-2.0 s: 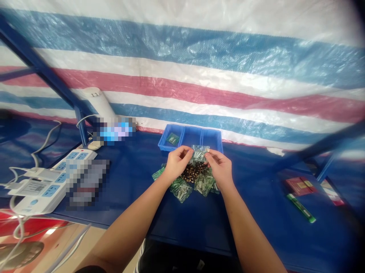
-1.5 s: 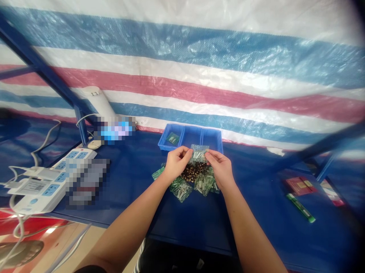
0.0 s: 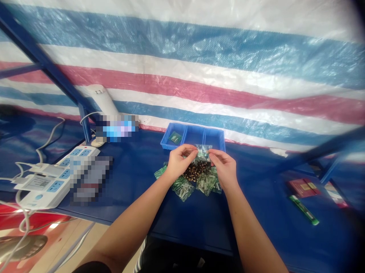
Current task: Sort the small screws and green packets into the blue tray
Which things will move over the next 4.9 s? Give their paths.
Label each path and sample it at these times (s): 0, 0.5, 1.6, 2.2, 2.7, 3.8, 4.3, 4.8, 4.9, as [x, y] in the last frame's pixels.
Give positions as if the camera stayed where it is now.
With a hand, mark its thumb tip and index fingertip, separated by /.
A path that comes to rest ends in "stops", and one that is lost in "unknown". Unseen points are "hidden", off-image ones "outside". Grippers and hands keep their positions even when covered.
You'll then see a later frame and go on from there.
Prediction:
green packet of screws: [203, 152] [201, 152] [201, 152] [199, 149] [175, 140] stops
green packet of screws: hidden hidden hidden hidden hidden [192, 159] [196, 155] [200, 154] [200, 155]
left hand: [197, 153]/[196, 150] [196, 150]/[191, 143] [195, 150]/[194, 151] [195, 149]/[192, 147] [169, 139]/[170, 136] [192, 156]/[189, 157] [193, 151]/[190, 154] [196, 150]/[194, 152] [197, 151]/[195, 152]
right hand: [210, 154]/[210, 152] [208, 154]/[209, 152] [210, 154]/[210, 150] [212, 153]/[212, 146] [203, 159]/[200, 157] [196, 167]/[192, 161] [202, 158]/[201, 155] [205, 156]/[203, 155] [205, 155]/[204, 155]

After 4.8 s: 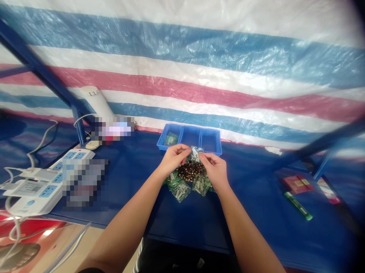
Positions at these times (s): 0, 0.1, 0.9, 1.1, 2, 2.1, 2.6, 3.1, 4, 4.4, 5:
green packet of screws: [196, 155] [197, 155] [195, 156] [196, 155] [194, 155] [194, 156] [189, 166] [189, 168] [190, 165] [190, 165] [183, 164]
right hand: [201, 156]/[200, 155] [201, 155]/[200, 155] [203, 154]/[200, 155] [203, 154]/[201, 154] [202, 155]/[204, 148] [203, 155]/[204, 150] [202, 156]/[202, 154] [203, 155]/[202, 154] [202, 156]/[201, 155] [203, 156]/[203, 153] [199, 159]/[200, 158]

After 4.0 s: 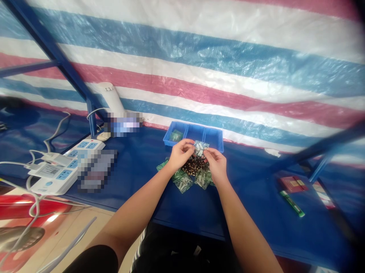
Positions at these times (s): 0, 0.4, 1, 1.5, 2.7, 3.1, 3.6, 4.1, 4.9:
green packet of screws: [200, 149] [200, 149] [195, 146] [196, 148] [170, 134] stops
left hand: [196, 148]/[195, 144] [195, 148]/[195, 148] [194, 145]/[192, 143] [194, 145]/[193, 138] [181, 144]/[181, 140] [176, 144]/[174, 142] [186, 147]/[185, 144] stops
right hand: [205, 151]/[205, 150] [207, 150]/[206, 149] [203, 153]/[204, 153] [201, 153]/[204, 147] [206, 155]/[202, 152] [210, 153]/[206, 151] [213, 154]/[209, 150] [197, 159]/[194, 154] [191, 164]/[192, 161]

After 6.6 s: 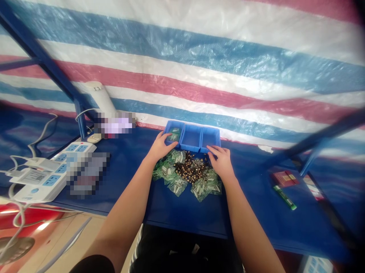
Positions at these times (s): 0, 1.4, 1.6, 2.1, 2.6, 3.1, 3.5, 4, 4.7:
small black screw: hidden [217, 158] [216, 161] [205, 153] [199, 154] stops
left hand: [177, 143]/[172, 135] [173, 139]/[174, 137] [174, 139]/[176, 138] [192, 153]/[193, 149] [197, 158]/[199, 156] [196, 157]/[198, 157] [196, 156]/[199, 152] [196, 156]/[199, 153] [195, 154]/[197, 156]
right hand: [211, 153]/[207, 147] [218, 159]/[217, 158] [217, 161]/[215, 160] [208, 154]/[207, 151] [201, 155]/[203, 154] [199, 157]/[200, 153] stops

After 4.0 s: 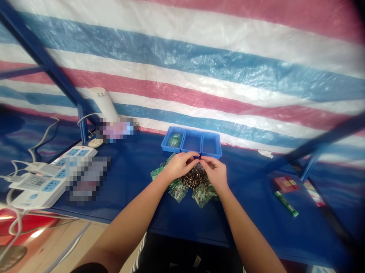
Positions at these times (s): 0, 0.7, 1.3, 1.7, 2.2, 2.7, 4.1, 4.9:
small black screw: [200, 158] [199, 159] [203, 158] [205, 152] [207, 146] [207, 146] hidden hidden
left hand: [198, 161]/[200, 158] [197, 160]/[198, 161] [198, 161]/[198, 162] [194, 157]/[195, 160] [185, 151]/[187, 150] [186, 151]/[187, 149] [195, 158]/[196, 154] [195, 156]/[195, 155]
right hand: [202, 162]/[201, 158] [201, 162]/[201, 158] [206, 159]/[206, 157] [217, 156]/[217, 150] [217, 158]/[212, 153] [219, 158]/[216, 154] [210, 160]/[206, 153] [206, 159]/[207, 152]

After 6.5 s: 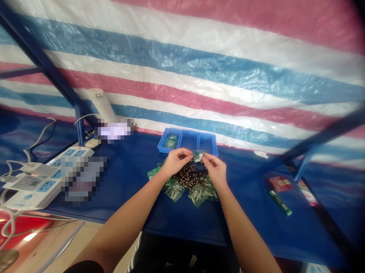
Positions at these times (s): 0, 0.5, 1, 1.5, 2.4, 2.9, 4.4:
green packet of screws: [198, 158] [197, 157] [197, 158] [196, 159] [195, 160] [197, 158] [195, 151]

